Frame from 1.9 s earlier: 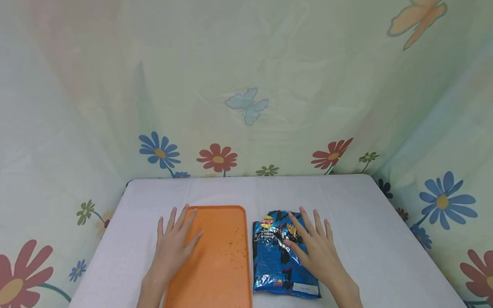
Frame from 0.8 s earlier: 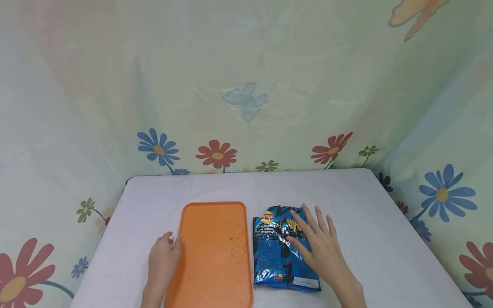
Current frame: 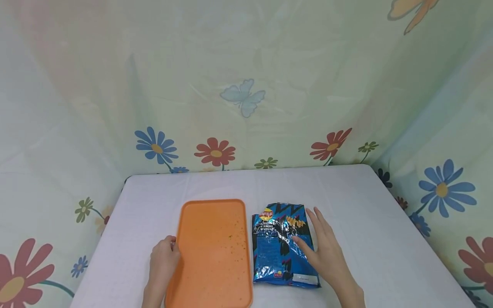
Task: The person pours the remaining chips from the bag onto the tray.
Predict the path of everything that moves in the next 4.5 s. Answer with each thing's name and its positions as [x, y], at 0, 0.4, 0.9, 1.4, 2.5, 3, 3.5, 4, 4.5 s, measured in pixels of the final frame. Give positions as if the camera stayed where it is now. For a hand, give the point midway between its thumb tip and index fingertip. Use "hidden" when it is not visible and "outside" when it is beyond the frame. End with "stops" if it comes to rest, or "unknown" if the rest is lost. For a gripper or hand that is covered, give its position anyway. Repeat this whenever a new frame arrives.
blue chip bag: [284, 245] [284, 245] [284, 245] [283, 243] [283, 241] [281, 239] [281, 235] [284, 227] [282, 216]
right hand: [311, 225] [317, 230] [316, 240] [311, 245] [311, 249] [310, 250] [309, 247] [311, 242] [306, 235]

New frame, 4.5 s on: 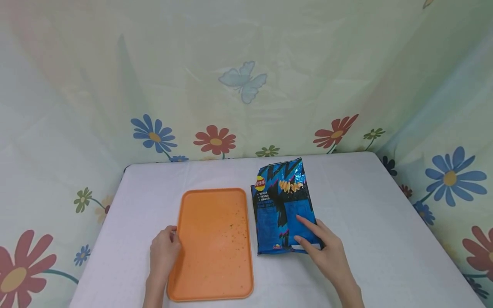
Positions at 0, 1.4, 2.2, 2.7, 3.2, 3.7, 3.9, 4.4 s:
blue chip bag: [283, 208] [261, 205] [254, 210] [254, 210] [246, 209] [238, 210] [237, 212] [235, 213]
right hand: [307, 227] [292, 225] [286, 227] [283, 227] [273, 224] [271, 223] [269, 222] [264, 224]

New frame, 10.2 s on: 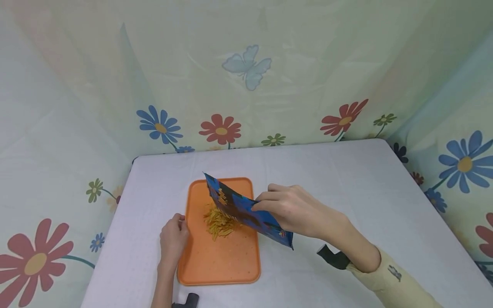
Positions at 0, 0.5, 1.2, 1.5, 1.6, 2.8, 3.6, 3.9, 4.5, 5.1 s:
blue chip bag: [247, 211] [248, 212] [248, 208] [248, 204] [249, 203] [266, 200] [298, 198] [305, 198] [321, 194] [334, 194]
right hand: [274, 211] [274, 214] [275, 211] [278, 209] [280, 208] [300, 209] [328, 207] [332, 208] [348, 204] [359, 205]

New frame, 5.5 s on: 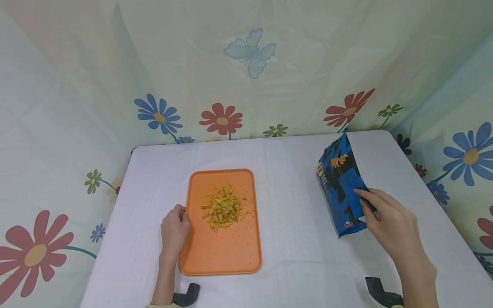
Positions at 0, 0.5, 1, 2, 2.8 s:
blue chip bag: [344, 186] [335, 188] [323, 190] [306, 187] [301, 201]
right hand: [370, 199] [361, 199] [344, 202] [307, 208] [289, 219]

